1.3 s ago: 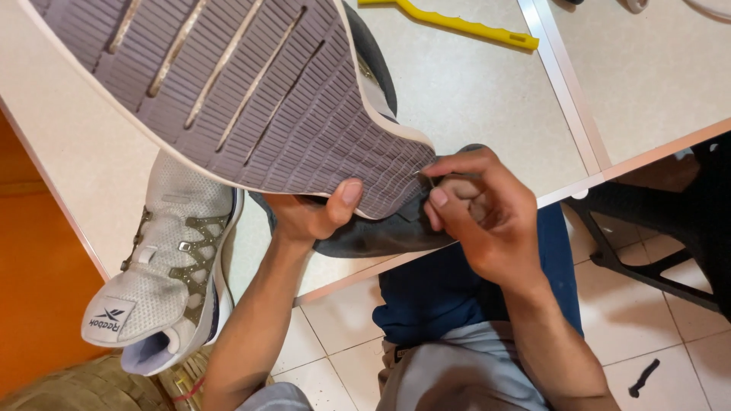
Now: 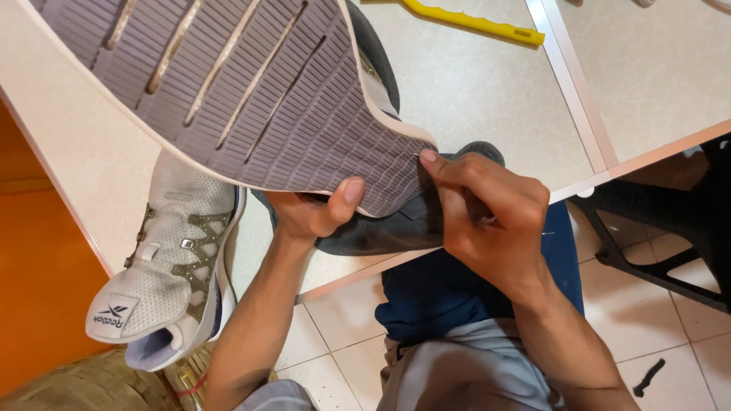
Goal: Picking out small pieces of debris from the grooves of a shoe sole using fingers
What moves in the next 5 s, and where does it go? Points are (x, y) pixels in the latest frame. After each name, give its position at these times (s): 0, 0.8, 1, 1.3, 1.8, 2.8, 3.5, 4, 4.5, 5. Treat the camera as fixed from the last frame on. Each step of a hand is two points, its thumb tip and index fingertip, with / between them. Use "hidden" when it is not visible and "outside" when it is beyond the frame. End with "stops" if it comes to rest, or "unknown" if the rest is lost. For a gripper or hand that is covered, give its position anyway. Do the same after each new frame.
sneaker with purple-grey grooved sole: (270, 106) (279, 107) (280, 109) (281, 106) (277, 109) (271, 98) (276, 104) (262, 86) stops
thin metal pin: (417, 155) (392, 199) (416, 170) (410, 157) (407, 160) (438, 168) (415, 179) (431, 171) (425, 159) (426, 158)
left hand: (351, 179)/(299, 123) (367, 180)/(312, 120) (371, 179)/(306, 115) (361, 181)/(317, 133) (357, 183)/(305, 133) (352, 178)/(282, 112) (359, 179)/(303, 122) (323, 164)/(253, 98) (322, 161)/(266, 101) (328, 162)/(278, 104)
right hand: (440, 165)/(431, 176) (410, 199)/(399, 210) (431, 179)/(416, 193) (440, 170)/(419, 175) (422, 171)/(423, 176) (460, 175)/(450, 191) (428, 191)/(427, 203) (447, 178)/(446, 196) (446, 172)/(438, 189) (445, 169)/(439, 188)

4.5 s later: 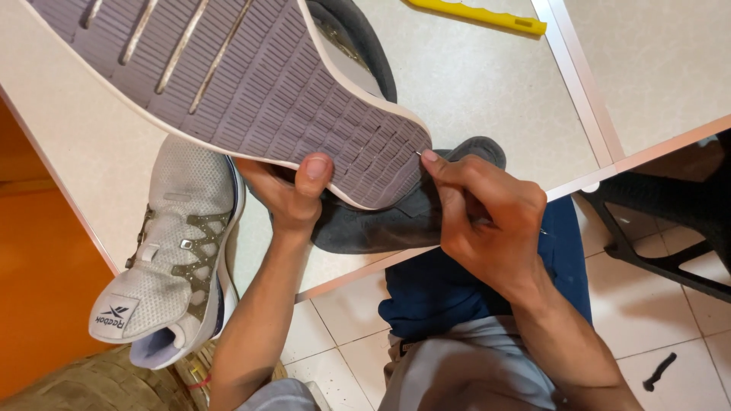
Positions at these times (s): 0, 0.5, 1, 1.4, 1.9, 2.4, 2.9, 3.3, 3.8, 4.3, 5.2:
sneaker with purple-grey grooved sole: (257, 87) (260, 88) (263, 90) (263, 91) (258, 88) (258, 86) (268, 98) (265, 98) (266, 94) (262, 91) (280, 103)
thin metal pin: (418, 153) (418, 152) (416, 159) (403, 174) (407, 167) (415, 154) (417, 158) (417, 161) (420, 157) (417, 158) (433, 163)
left hand: (315, 157)/(264, 102) (321, 157)/(275, 104) (324, 159)/(281, 108) (326, 160)/(279, 110) (317, 155)/(263, 102) (317, 156)/(265, 101) (329, 164)/(288, 115) (325, 164)/(275, 111) (327, 163)/(276, 108) (324, 161)/(269, 106) (344, 172)/(296, 119)
right hand: (440, 166)/(432, 183) (438, 163)/(433, 182) (440, 165)/(430, 179) (429, 181)/(419, 196) (430, 170)/(415, 185) (457, 163)/(422, 168) (430, 167)/(433, 183) (432, 174)/(432, 180) (461, 169)/(426, 164) (448, 162)/(425, 166) (449, 176)/(442, 180)

